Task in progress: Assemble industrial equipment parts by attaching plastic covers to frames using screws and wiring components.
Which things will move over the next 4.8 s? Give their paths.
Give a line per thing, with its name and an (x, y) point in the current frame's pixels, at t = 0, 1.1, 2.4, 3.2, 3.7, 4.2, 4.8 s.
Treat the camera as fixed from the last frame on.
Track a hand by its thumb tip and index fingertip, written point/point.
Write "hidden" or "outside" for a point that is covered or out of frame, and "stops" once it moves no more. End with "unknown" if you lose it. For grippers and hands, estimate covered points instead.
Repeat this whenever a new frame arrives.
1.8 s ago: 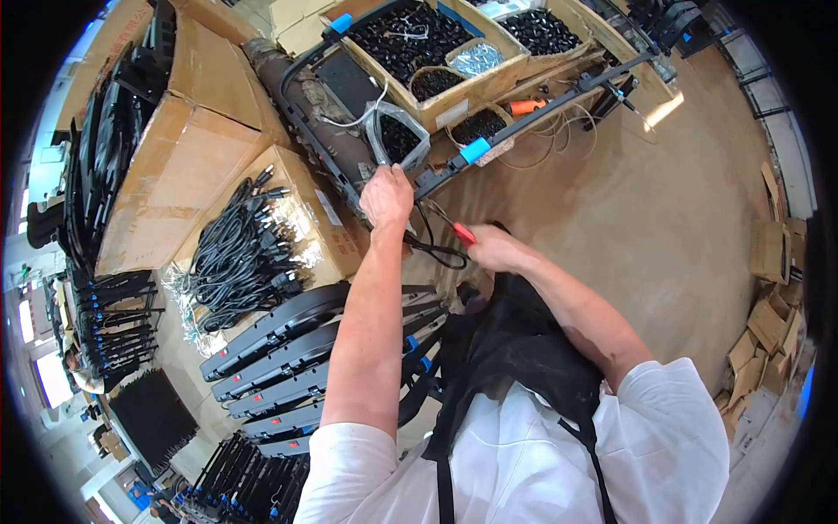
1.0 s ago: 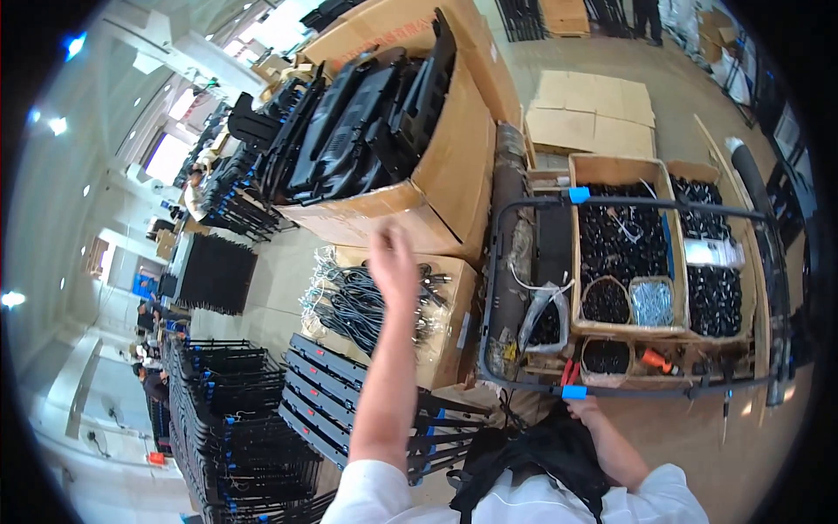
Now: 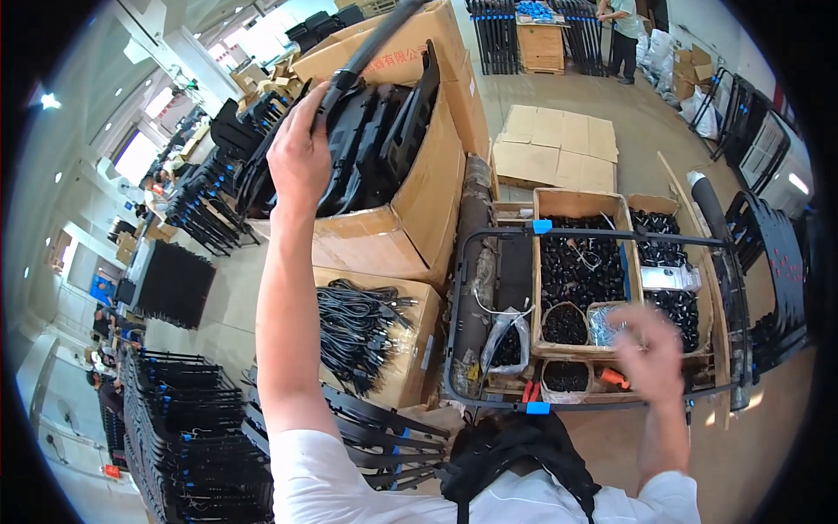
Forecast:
black vented plastic cover: (343, 81) (484, 319) (478, 305) stops
orange pneumatic screwdriver: (614, 379) (614, 379) (617, 379) (617, 419) (656, 438) (635, 377) (603, 356)
handful of small black screws: hidden hidden (560, 379) (564, 380) (565, 371) (548, 369) (530, 357)
left hand: (324, 117)/(332, 89) (440, 298)/(442, 286) (559, 386)/(559, 385) (575, 374)/(571, 377) (576, 364)/(580, 365) (549, 348)/(556, 355) (524, 340)/(538, 343)
right hand: (622, 351)/(621, 330) (496, 320)/(499, 323) (607, 381)/(600, 383) (621, 412)/(617, 406) (630, 437)/(656, 412) (610, 384)/(625, 350) (584, 362)/(595, 330)

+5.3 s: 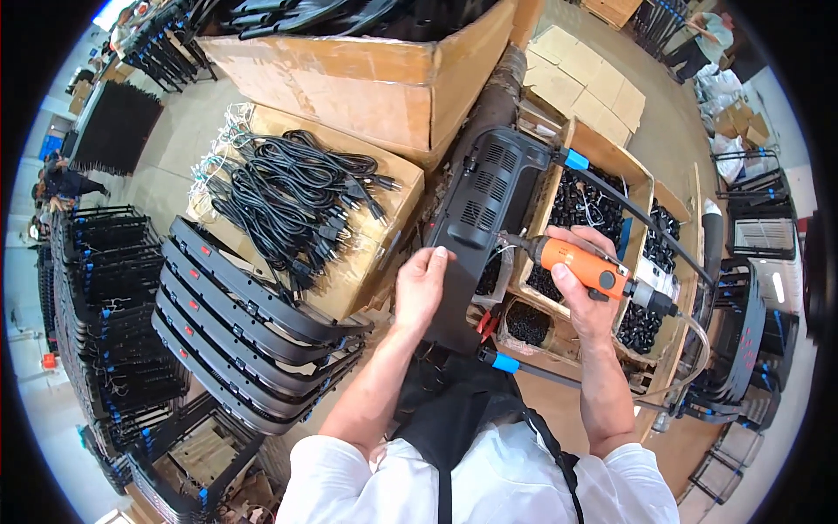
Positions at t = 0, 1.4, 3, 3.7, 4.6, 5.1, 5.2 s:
orange pneumatic screwdriver: (584, 267) (493, 202) (572, 368) (539, 400) (505, 375) (506, 385) (504, 383)
handful of small black screws: hidden hidden (479, 359) (479, 368) (465, 360) (458, 355) (457, 355)
left hand: (447, 253)/(452, 258) (448, 262)/(435, 236) (472, 342)/(485, 353) (475, 353)/(488, 360) (460, 352)/(468, 357) (447, 336)/(461, 340) (446, 336)/(459, 341)
right hand: (558, 268)/(578, 231) (464, 216)/(468, 181) (550, 376)/(561, 339) (514, 403)/(523, 373) (485, 381)/(487, 356) (481, 389)/(485, 357) (478, 389)/(482, 356)

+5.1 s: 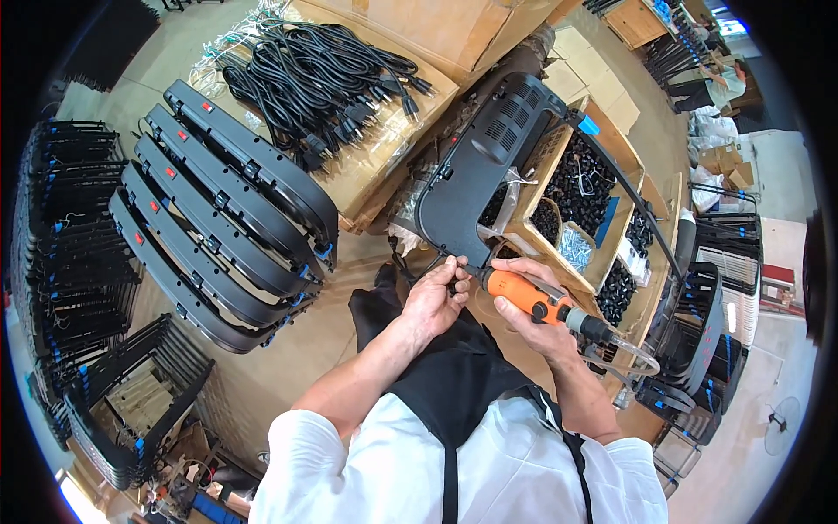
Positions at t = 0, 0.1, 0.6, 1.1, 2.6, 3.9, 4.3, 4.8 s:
orange pneumatic screwdriver: (528, 297) (526, 295) (494, 269) (492, 266) (484, 194) (619, 175) (643, 149) (620, 106)
handful of small black screws: (457, 278) (457, 277) hidden hidden hidden (532, 177) (571, 156) (572, 162)
left hand: (448, 255)/(462, 261) (447, 255)/(461, 262) (450, 270)/(462, 274) (438, 260)/(449, 270) (454, 228)/(463, 240) (526, 155)/(536, 162) (565, 132)/(574, 140) (572, 146)/(578, 152)
right hand: (499, 302)/(509, 265) (496, 301)/(507, 263) (465, 276)/(470, 248) (465, 274)/(466, 249) (453, 202)/(455, 170) (597, 181)/(603, 148) (624, 146)/(628, 124) (604, 105)/(606, 90)

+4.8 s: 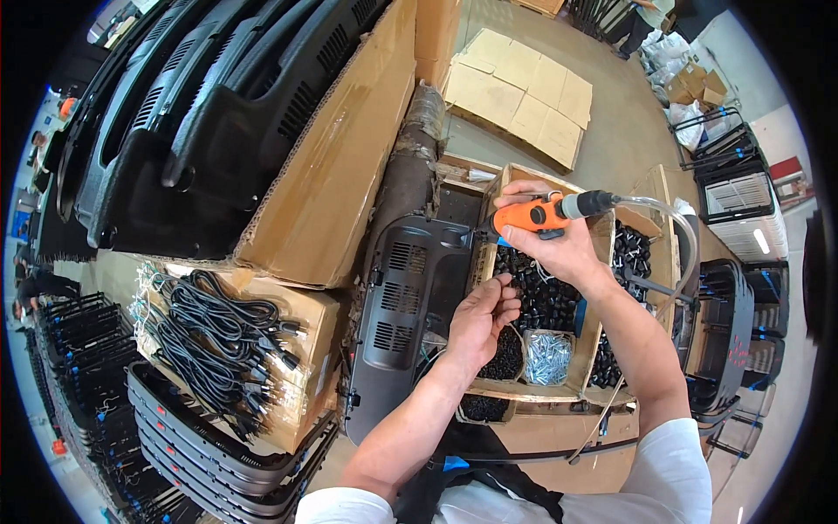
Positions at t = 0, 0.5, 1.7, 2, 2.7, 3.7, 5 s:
orange pneumatic screwdriver: (534, 215) (510, 208) (512, 218) (489, 192) (452, 190) (447, 236) (414, 213)
handful of small black screws: (500, 301) hidden (460, 256) (477, 274) hidden (420, 264) (460, 391)
left hand: (494, 281)/(508, 278) (481, 287)/(494, 288) (439, 231)/(452, 234) (457, 256)/(472, 255) (454, 293)/(467, 294) (398, 250)/(410, 246) (449, 375)/(461, 365)
right hand: (508, 233)/(509, 194) (487, 234)/(486, 208) (487, 241)/(486, 191) (464, 212)/(467, 171) (439, 220)/(433, 189) (434, 260)/(424, 208) (396, 236)/(393, 195)

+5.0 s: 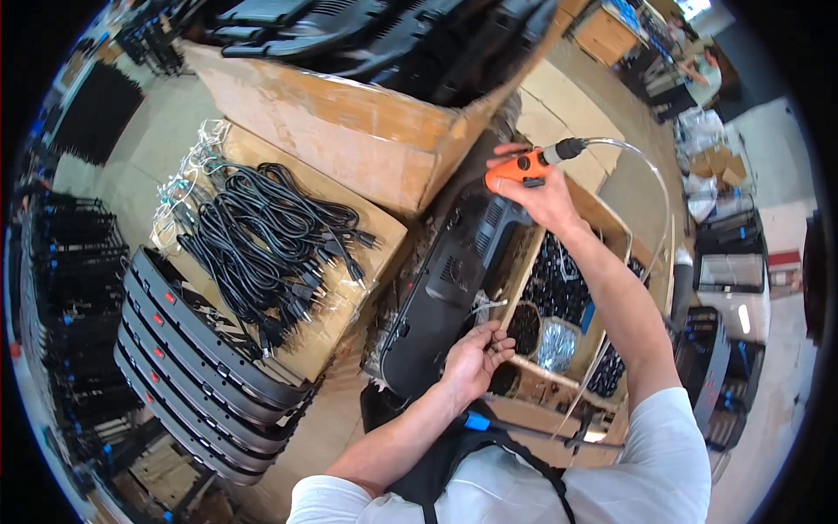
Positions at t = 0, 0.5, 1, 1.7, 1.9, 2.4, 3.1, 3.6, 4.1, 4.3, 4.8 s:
black metal frame with blue clips: (543, 436) (543, 436) (543, 436) (543, 436) (549, 442) (543, 436) (508, 394) (521, 440) outside (241, 508) (246, 408)
black vented plastic cover: (445, 286) (445, 286) (445, 286) (445, 286) (445, 286) (445, 286) (445, 286) (431, 306) outside (174, 458) (252, 390)
orange pneumatic screwdriver: (521, 169) (527, 181) (492, 168) (645, 486) (607, 521) (533, 401) stops
left hand: (487, 329)/(497, 324) (484, 356)/(494, 353) unknown
right hand: (498, 184)/(500, 155) (500, 194)/(507, 163) (470, 194)/(468, 171) (630, 482)/(655, 452) (594, 514)/(609, 500) (535, 400)/(530, 397) (592, 221)/(595, 222) (653, 229)/(647, 241) unknown

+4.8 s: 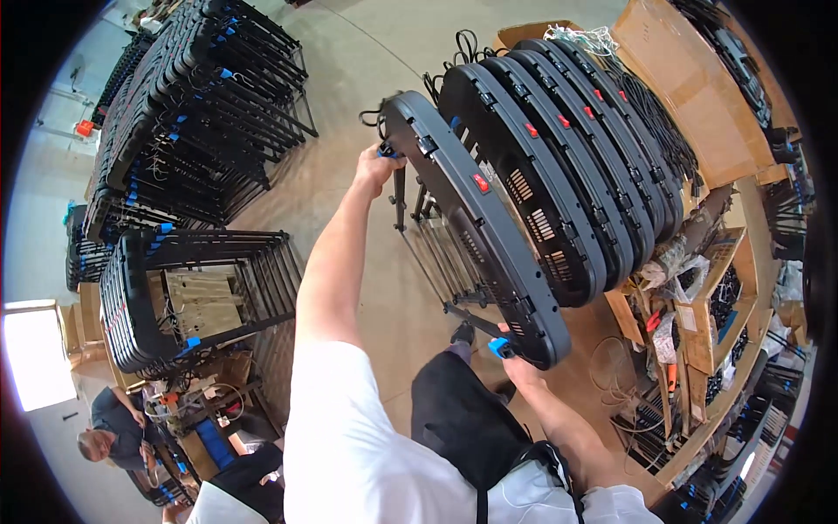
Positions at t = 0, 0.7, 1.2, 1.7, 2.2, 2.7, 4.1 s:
black vented plastic cover: (478, 236) (386, 166) hidden hidden hidden hidden hidden
black metal frame with blue clips and red switch: hidden hidden (693, 499) (688, 501) (669, 520) (642, 508) (650, 393)
left hand: (405, 162)/(398, 151) (430, 324)/(435, 323) (541, 340)/(537, 348) (642, 401)/(639, 392) (687, 507)/(687, 499) outside (637, 211)/(626, 196)
right hand: (503, 350)/(506, 340) (560, 424)/(558, 428) (690, 480)/(685, 480) (692, 501)/(688, 497) (657, 523)/(649, 519) (596, 480)/(598, 465) (656, 449)/(654, 446)

